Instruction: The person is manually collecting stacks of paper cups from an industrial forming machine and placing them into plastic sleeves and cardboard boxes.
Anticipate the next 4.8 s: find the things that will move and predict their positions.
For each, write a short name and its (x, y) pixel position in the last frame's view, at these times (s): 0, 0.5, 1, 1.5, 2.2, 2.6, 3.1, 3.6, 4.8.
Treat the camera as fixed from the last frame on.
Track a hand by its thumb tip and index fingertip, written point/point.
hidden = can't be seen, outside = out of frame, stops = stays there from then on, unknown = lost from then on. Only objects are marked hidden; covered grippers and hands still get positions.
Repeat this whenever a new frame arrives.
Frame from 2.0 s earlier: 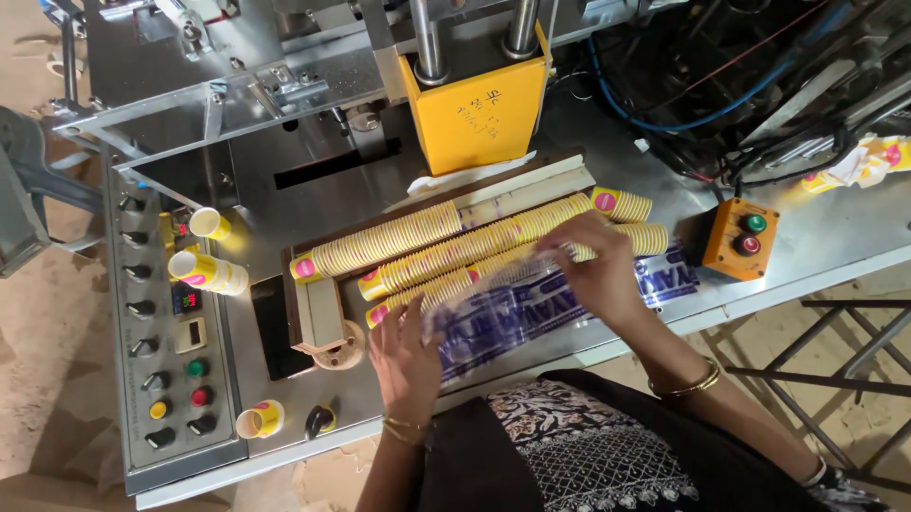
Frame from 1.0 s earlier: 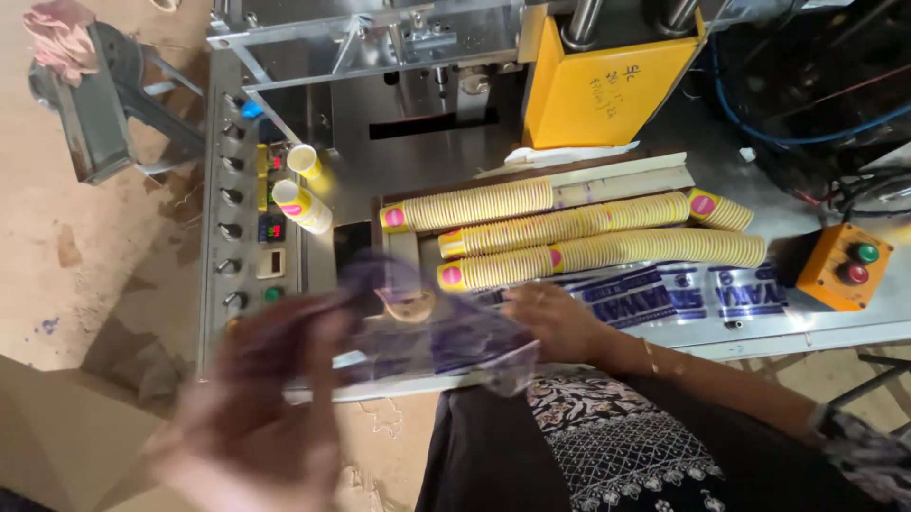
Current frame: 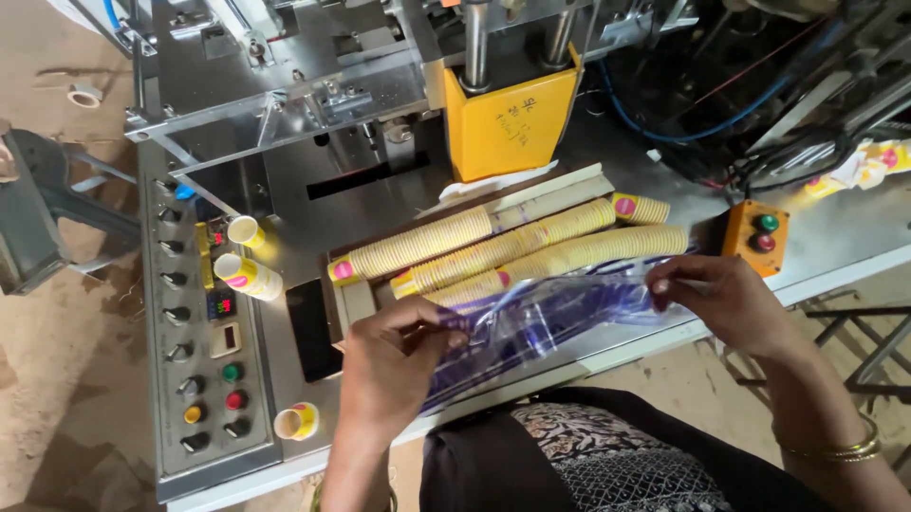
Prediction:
clear plastic sleeve with blue print: (555, 313) (653, 322) (663, 351) (644, 337) (645, 323) (641, 354) (634, 354) (627, 346) (635, 323)
left hand: (448, 331)/(447, 319) (564, 329)/(552, 311) (663, 345)/(654, 300) (625, 342)/(625, 342) (632, 332)/(636, 341) (661, 350)/(626, 355) (630, 343)/(621, 340) (606, 305)/(598, 311) (620, 307)/(614, 274)
right hand: (662, 290)/(649, 284) (749, 302)/(731, 291) (671, 332)/(665, 321) (669, 317)/(661, 309) (669, 342)/(674, 270) (664, 346)/(676, 308) (664, 326)/(657, 311) (649, 335)/(649, 330) (633, 297)/(634, 282)

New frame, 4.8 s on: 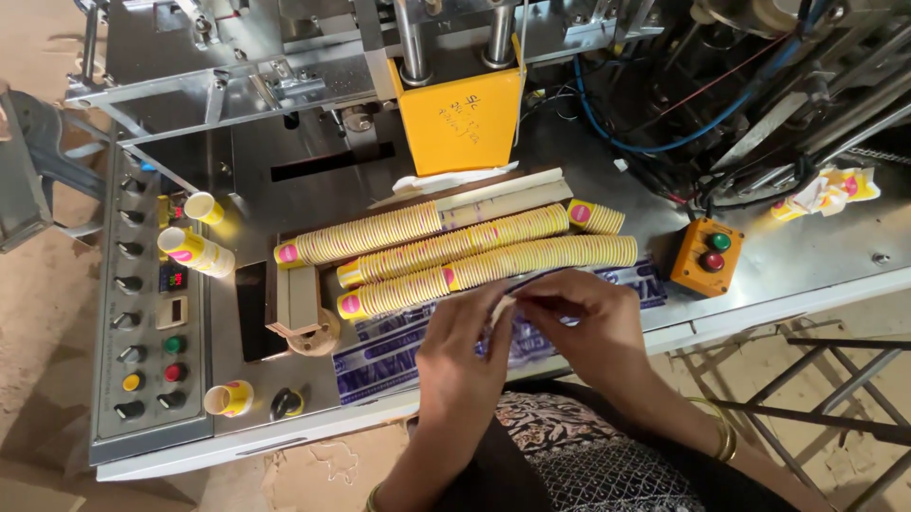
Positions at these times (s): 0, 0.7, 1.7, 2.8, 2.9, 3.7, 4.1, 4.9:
clear plastic sleeve with blue print: (518, 330) (519, 342) (546, 369) (499, 306) (494, 307) (440, 306) (580, 392) outside
long stack of yellow paper cups: (359, 236) (359, 236) (359, 236) (353, 238) (352, 240) (334, 239) (442, 369) outside
left hand: (504, 313)/(494, 280) (480, 301)/(471, 301) (515, 327)/(509, 330) (297, 277)/(289, 242) (293, 278)/(287, 242) (266, 227)/(270, 205) (434, 260)/(420, 192) (600, 422)/(513, 283)
right hand: (526, 304)/(527, 290) (541, 317)/(534, 317) (558, 346)/(555, 350) (451, 232)/(445, 229) (443, 235)/(436, 236) (458, 282)/(457, 294) (633, 348)/(636, 370) outside

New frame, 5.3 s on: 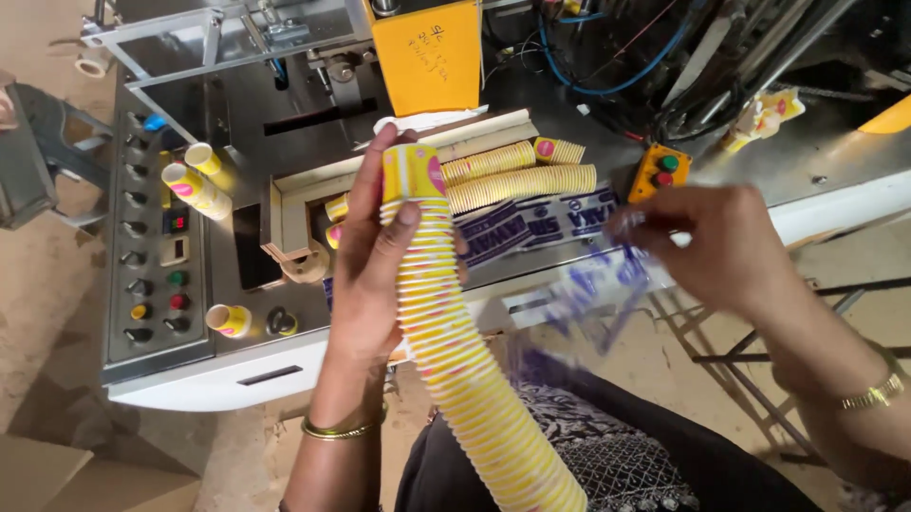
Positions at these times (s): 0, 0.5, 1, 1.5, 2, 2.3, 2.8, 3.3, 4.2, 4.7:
clear plastic sleeve with blue print: (591, 299) (509, 197) (455, 200) (516, 194) (532, 251) (524, 352) (537, 344) (529, 322) (511, 378) (510, 364)
long stack of yellow paper cups: (448, 348) (456, 410) (482, 410) (570, 346) (550, 263) (538, 339) (551, 337) (522, 316) hidden hidden
left hand: (413, 206)/(387, 132) (464, 239)/(457, 181) (471, 244)/(451, 181) (481, 250)/(477, 245) (494, 310)/(482, 321) (507, 338)/(500, 348) (516, 330)/(524, 309) (488, 346)/(490, 302) (494, 359)/(495, 347) (498, 350)/(495, 342)
right hand: (630, 227)/(621, 216) (496, 143)/(524, 143) (522, 223)/(530, 218) (599, 274)/(600, 273) (608, 389)/(613, 392) (579, 364)/(585, 368) (562, 329)/(566, 322) (559, 309)/(553, 301) (504, 345)/(500, 335) (507, 363)/(516, 343)

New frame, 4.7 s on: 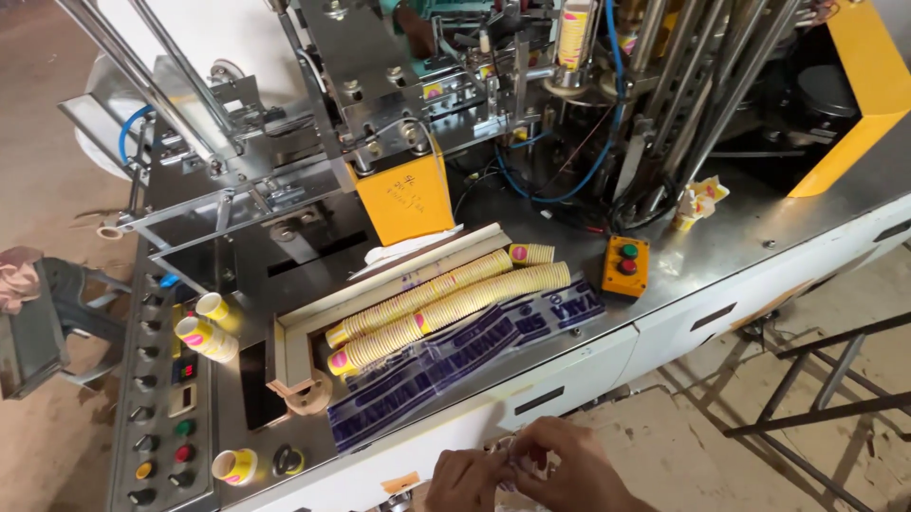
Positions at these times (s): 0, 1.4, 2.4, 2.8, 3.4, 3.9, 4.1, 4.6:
clear plastic sleeve with blue print: (512, 476) outside hidden hidden hidden hidden hidden hidden
long stack of yellow paper cups: (420, 296) (420, 296) (420, 296) (414, 291) (358, 278) (331, 274) (332, 278) (339, 279)
short stack of yellow paper cups: hidden hidden hidden hidden hidden (408, 235) (407, 240) (441, 275)
left hand: (499, 462)/(495, 454) outside (304, 339)/(307, 324) (330, 325)/(327, 305) (283, 339)/(254, 315) (396, 264)/(378, 240) (405, 265)/(390, 245) (377, 300)/(361, 276)
right hand: (508, 477)/(514, 453) (501, 502)/(484, 503) (508, 266)/(516, 258) (488, 257)/(494, 257) (428, 263)/(432, 234) (404, 271)/(394, 237) (408, 269)/(402, 239) (447, 301)/(443, 272)

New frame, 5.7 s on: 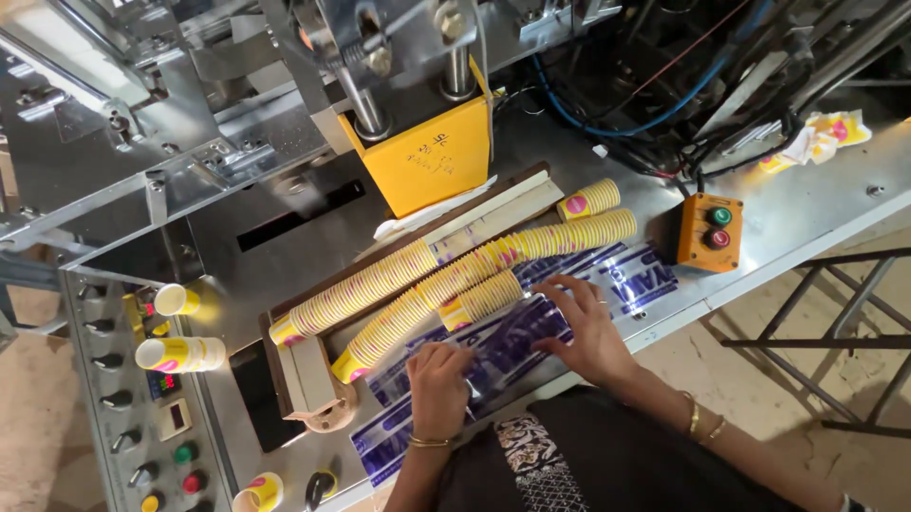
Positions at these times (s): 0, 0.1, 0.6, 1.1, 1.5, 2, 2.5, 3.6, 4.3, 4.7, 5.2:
clear plastic sleeve with blue print: (512, 346) (515, 344) (544, 336) (560, 319) (543, 339) (539, 363) (586, 363) (548, 315) (581, 333) (577, 331) (565, 353)
right hand: (537, 350)/(536, 288) (527, 368)/(523, 289) (628, 254)/(623, 250) (742, 221)/(724, 205) (610, 324)/(633, 260) (568, 359)/(556, 345) (621, 339)/(622, 338) (565, 372)/(561, 359) (712, 268)/(750, 242) (710, 269)/(752, 237) (579, 360)/(572, 333)

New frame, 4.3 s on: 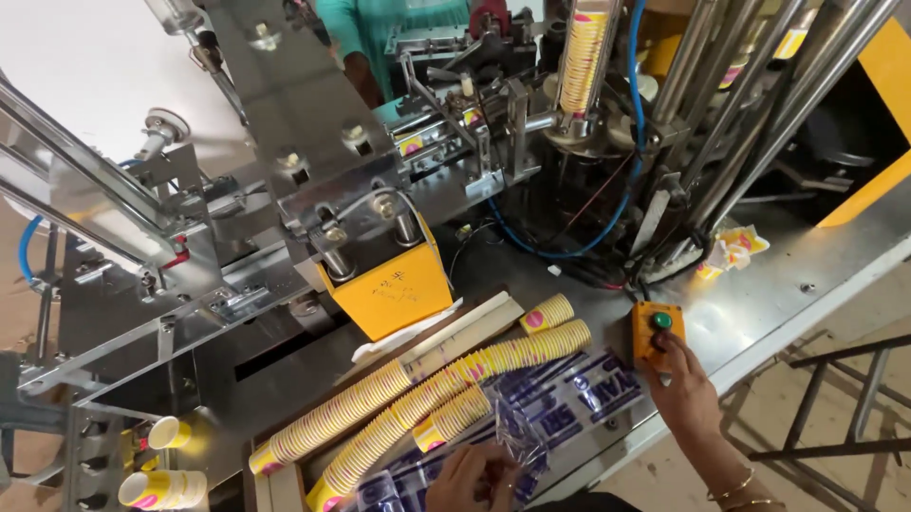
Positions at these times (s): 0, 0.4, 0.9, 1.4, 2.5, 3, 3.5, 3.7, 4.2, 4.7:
long stack of yellow paper cups: (332, 417) (332, 417) (332, 417) (332, 417) (332, 417) (346, 407) (313, 431) (355, 459) (504, 449) (568, 444)
clear plastic sleeve with blue print: (518, 434) (516, 432) (505, 455) (505, 450) (563, 407) (478, 432) (398, 416) (469, 434) (509, 302) (539, 292)
left hand: (514, 471)/(506, 458) (505, 462)/(496, 443) (498, 448)/(487, 450) (500, 452)/(493, 453) (320, 457)/(306, 441) (290, 457)/(275, 427) (305, 437)/(288, 417) (323, 399)/(313, 369) (469, 343)/(455, 304) (520, 344)/(498, 293)
right hand: (641, 363)/(665, 336) (636, 363)/(661, 332) (515, 460)/(508, 434) (513, 448)/(510, 438) (560, 322)/(553, 314) (413, 373)/(415, 372) (413, 420)/(443, 433) (483, 375)/(486, 382) (495, 280)/(503, 270) (548, 281)/(532, 280)

